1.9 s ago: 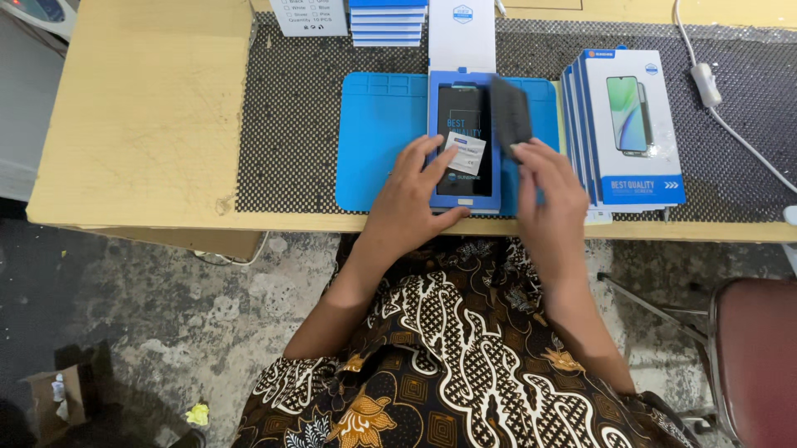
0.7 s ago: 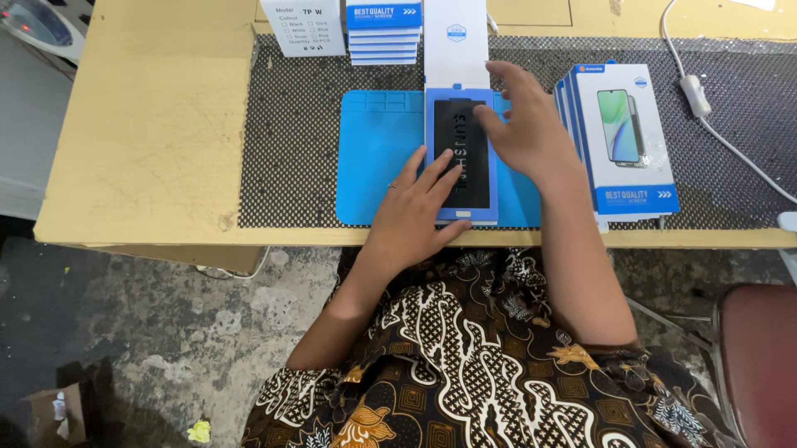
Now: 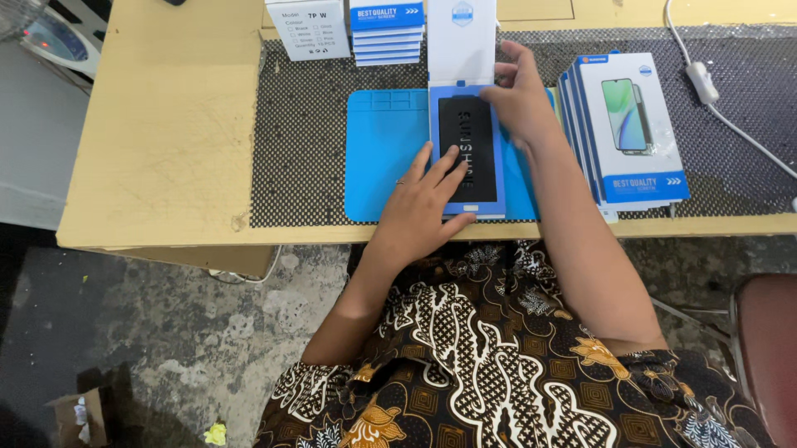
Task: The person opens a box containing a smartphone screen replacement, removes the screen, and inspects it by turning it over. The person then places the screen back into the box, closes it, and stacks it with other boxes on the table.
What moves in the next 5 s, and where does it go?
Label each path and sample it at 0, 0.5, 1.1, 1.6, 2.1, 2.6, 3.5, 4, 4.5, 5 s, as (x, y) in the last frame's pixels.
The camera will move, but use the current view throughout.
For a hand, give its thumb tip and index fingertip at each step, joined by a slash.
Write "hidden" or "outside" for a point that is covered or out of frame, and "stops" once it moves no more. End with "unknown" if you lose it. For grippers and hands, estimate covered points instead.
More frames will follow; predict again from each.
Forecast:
white and blue phone screen box: (467, 149) (473, 147) (467, 153) (540, 113) (639, 123) (642, 120) (484, 127) (496, 141) stops
stack of white and blue screen boxes: (623, 131) (623, 131) (623, 131) (623, 131) (623, 131) (626, 133) (488, 96) (502, 104) stops
screen box with blue tape strip: hidden hidden hidden hidden hidden hidden hidden (508, 24) (544, 34) (690, 139)
left hand: (476, 222)/(468, 169) (478, 228)/(431, 148) (469, 229)/(441, 167) (522, 217)/(507, 150) (614, 219)/(613, 158) (645, 184)/(590, 133) (456, 187)/(433, 93) (486, 177)/(435, 108) (490, 177)/(441, 114) (473, 169)/(431, 109)
right hand: (485, 99)/(502, 52) (487, 187)/(489, 126) (485, 230)/(489, 185) (554, 213)/(553, 176) (648, 215)/(671, 159) (661, 168)/(657, 154) (485, 176)/(528, 109) (543, 142)/(538, 99) (539, 105)/(532, 89) (699, 167)/(703, 132)

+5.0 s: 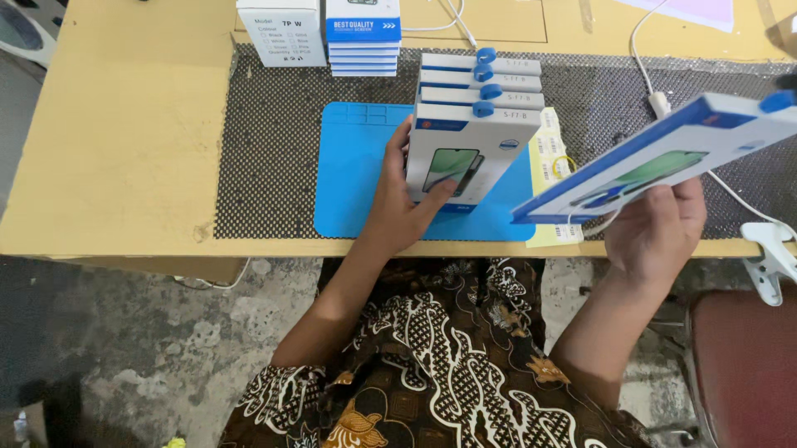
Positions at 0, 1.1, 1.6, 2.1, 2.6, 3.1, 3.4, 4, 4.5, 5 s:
white and blue phone screen box: (470, 159) (487, 127) (482, 123) (483, 121) (486, 116) (486, 116) (485, 123) (496, 131) (495, 143) (494, 155)
stack of white and blue screen boxes: (476, 127) (480, 134) (476, 130) (478, 132) (479, 130) (480, 130) (478, 134) (488, 138) (530, 196) (484, 148)
screen box with blue tape strip: (654, 168) (478, 172) (472, 170) (473, 169) (475, 169) (477, 168) (475, 172) (486, 179) (484, 184) (481, 190)
white rubber band: (595, 224) (451, 214) (447, 213) (451, 209) (447, 209) (454, 211) (458, 200) (513, 248) (498, 165) (474, 204)
left hand: (448, 187)/(409, 125) (446, 194)/(412, 121) (437, 197)/(395, 124) (435, 186)/(405, 116) (434, 188)/(405, 111) (431, 199)/(404, 112) (476, 231)/(406, 115) (469, 205)/(424, 126) (497, 244)/(468, 168) (463, 218)/(418, 136)
right hand: (661, 195)/(666, 162) (475, 204)/(486, 156) (471, 203)/(484, 155) (476, 197)/(478, 151) (486, 229)/(524, 206) (473, 201)/(474, 203) (485, 183)/(482, 192) (566, 320)/(556, 306) (546, 108)/(536, 123) (527, 122)/(533, 142)

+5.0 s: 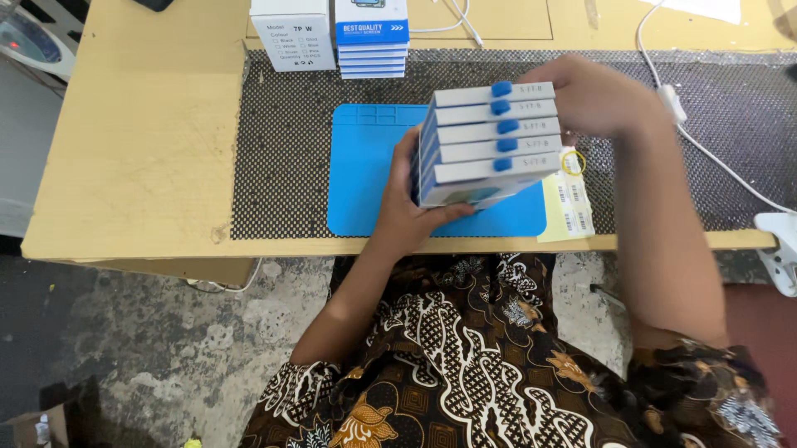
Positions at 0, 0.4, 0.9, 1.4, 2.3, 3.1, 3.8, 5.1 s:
white and blue phone screen box: (498, 149) (484, 127) (479, 129) (481, 127) (484, 129) (479, 128) (478, 131) hidden
stack of white and blue screen boxes: (488, 143) (478, 136) (475, 137) (474, 137) (477, 135) (474, 135) (473, 140) outside
screen box with blue tape strip: (486, 184) (475, 172) (475, 175) (474, 174) (476, 173) (472, 172) (471, 176) outside
left hand: (468, 212)/(422, 133) (462, 202)/(417, 126) (434, 198)/(401, 120) (426, 207)/(397, 128) (436, 205)/(401, 128) (454, 205)/(413, 132) (449, 232)/(404, 142) (364, 33)/outside
right hand: (530, 117)/(536, 136) (489, 142)/(482, 114) (512, 189)/(476, 147) (525, 199)/(480, 154) (525, 202)/(491, 151) (472, 205)/(477, 156) (469, 210)/(486, 160) outside/(405, 1)

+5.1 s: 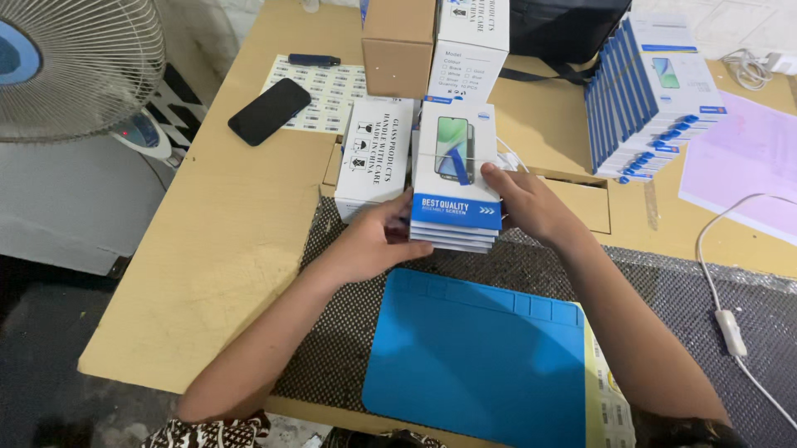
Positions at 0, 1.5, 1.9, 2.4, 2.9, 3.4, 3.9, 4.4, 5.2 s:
stack of white and blue screen boxes: (456, 177) (452, 158) stops
rubber-banded bundle of screen boxes: (660, 81) (660, 81) (660, 81) (674, 84) (651, 172) (596, 233) (596, 240) (519, 312) (468, 433)
rubber-banded bundle of screen boxes: (629, 134) (629, 134) (629, 134) (635, 140) (614, 240) (550, 316) (554, 323) (490, 402) (503, 340)
left hand: (441, 258)/(418, 194) (492, 329)/(489, 329) (518, 321)/(515, 327) (519, 320)/(516, 326) (578, 240)/(551, 218) (551, 245)/(551, 217) (578, 247)/(578, 230) (473, 314)/(481, 282) outside/(362, 415)
right hand: (482, 171)/(479, 202) (540, 234)/(556, 205) (606, 173)/(708, 164) (604, 174)/(712, 156) (578, 279)/(696, 258) (579, 359)/(611, 323) (660, 268)/(594, 249) (589, 371)/(531, 350) (505, 399)/(486, 370)

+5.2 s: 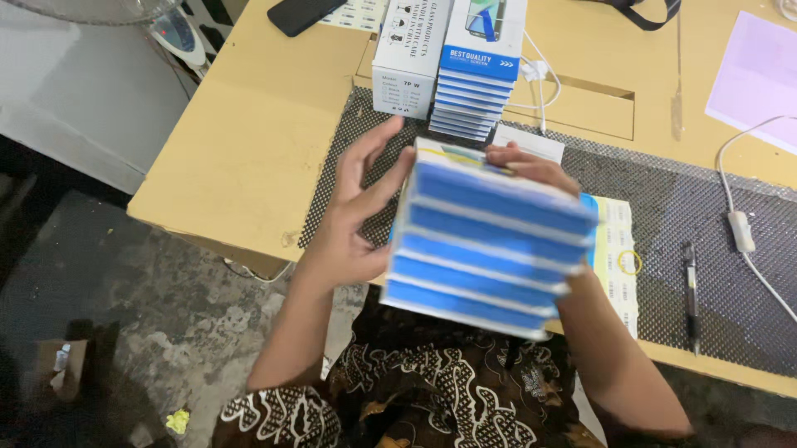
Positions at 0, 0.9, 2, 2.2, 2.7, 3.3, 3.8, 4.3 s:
rubber-banded bundle of screen boxes: (488, 243) (330, 177) (331, 173) (331, 173) (331, 173) (331, 173) (325, 236) (324, 237)
rubber-banded bundle of screen boxes: (529, 147) (529, 147) (525, 198) (559, 212) (383, 201) (301, 137) (316, 141) (320, 143)
left hand: (437, 253)/(406, 164) (304, 212)/(308, 171) (496, 245)/(487, 196) (486, 259)/(486, 207) (322, 274)/(339, 191) (282, 186)/(275, 123) (301, 153)/(302, 104) (280, 137)/(302, 105)
right hand: (526, 201)/(511, 182) (566, 225)/(583, 193) (517, 258)/(550, 215) (516, 270)/(554, 221) (401, 219)/(405, 221) (373, 196)/(333, 138) (351, 151)/(375, 115) (333, 159)/(367, 117)

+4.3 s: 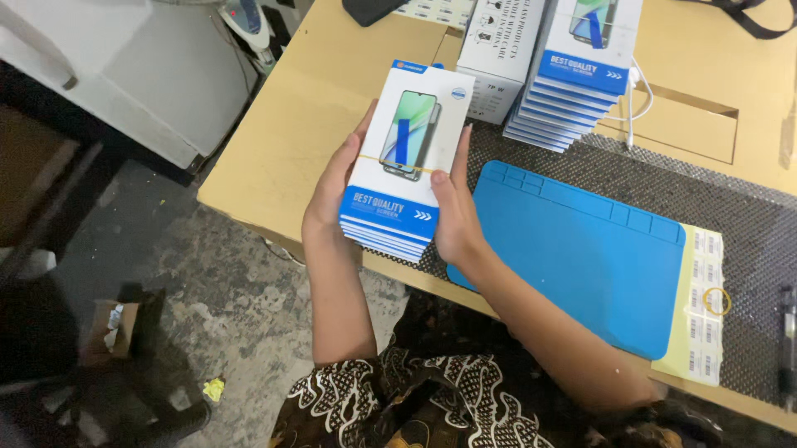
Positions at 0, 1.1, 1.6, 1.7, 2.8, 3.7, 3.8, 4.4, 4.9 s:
rubber-banded bundle of screen boxes: (386, 243) (393, 204) stops
yellow barcode sticker sheet: (697, 305) (697, 305) (697, 305) (697, 305) (697, 305) (769, 316) (796, 356) (600, 276) (584, 230)
yellow rubber band: (716, 301) (716, 301) (716, 301) (716, 301) (757, 308) hidden hidden (753, 309) (753, 309)
left hand: (363, 142)/(385, 109) (546, 268)/(548, 252) (531, 316)/(538, 251) (534, 309)/(538, 249) (532, 292)/(539, 249) (525, 294)/(537, 251) (539, 289)/(546, 259) (568, 315)/(565, 244) (521, 260)/(527, 221)
right hand: (426, 177)/(458, 131) (699, 343)/(712, 327) (673, 338)/(733, 306) (681, 339)/(757, 305) (776, 324)/(796, 322) (773, 352)/(786, 332) outside (606, 321)/(621, 284) (639, 258)/(658, 210)

